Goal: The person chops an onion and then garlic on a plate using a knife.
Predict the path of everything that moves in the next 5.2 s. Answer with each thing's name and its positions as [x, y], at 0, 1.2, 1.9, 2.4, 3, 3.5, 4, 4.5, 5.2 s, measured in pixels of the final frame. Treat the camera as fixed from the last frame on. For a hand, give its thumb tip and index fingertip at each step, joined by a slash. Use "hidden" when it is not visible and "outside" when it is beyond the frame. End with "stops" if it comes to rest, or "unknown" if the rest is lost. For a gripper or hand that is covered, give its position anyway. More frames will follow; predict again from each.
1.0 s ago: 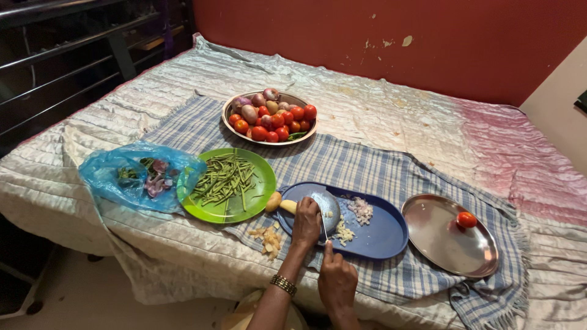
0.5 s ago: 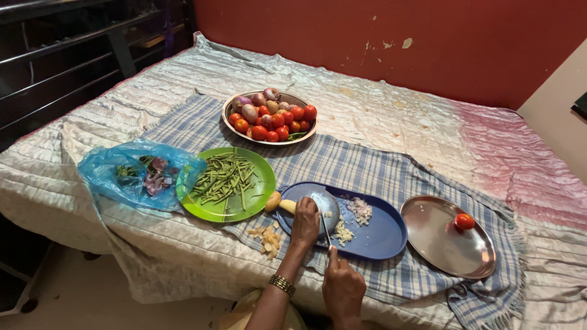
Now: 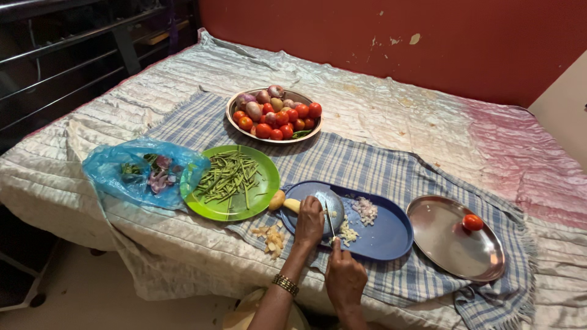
kitchen knife: [332, 230] [330, 232] [333, 229] [329, 229] [332, 235] [361, 237] [355, 235] stops
left hand: [322, 212]/[320, 210] [323, 213]/[320, 209] [322, 212]/[321, 209] [322, 212]/[321, 210] [323, 212]/[321, 209] [327, 214]/[328, 206] [338, 219]/[336, 211] [326, 217]/[331, 211] [326, 220]/[329, 211]
right hand: [334, 256]/[339, 239] [338, 263]/[336, 241] [336, 258]/[340, 239] [333, 255]/[336, 234] [341, 264]/[339, 243] [364, 269]/[371, 252] [360, 269]/[366, 250] stops

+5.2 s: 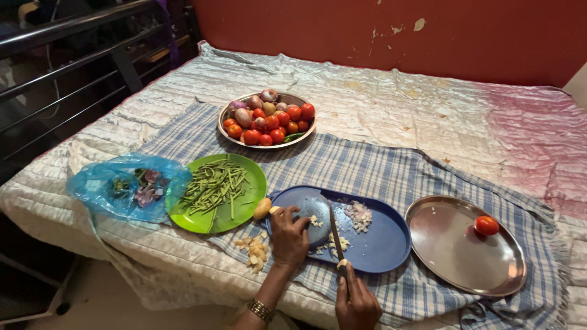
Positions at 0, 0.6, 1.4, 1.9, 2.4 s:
kitchen knife: [337, 242] [320, 236] [317, 240] [316, 241] [316, 247]
right hand: [343, 281]/[349, 262] [324, 266]/[330, 250] [318, 269]/[324, 251] [319, 270]/[324, 251] [321, 278]/[324, 256]

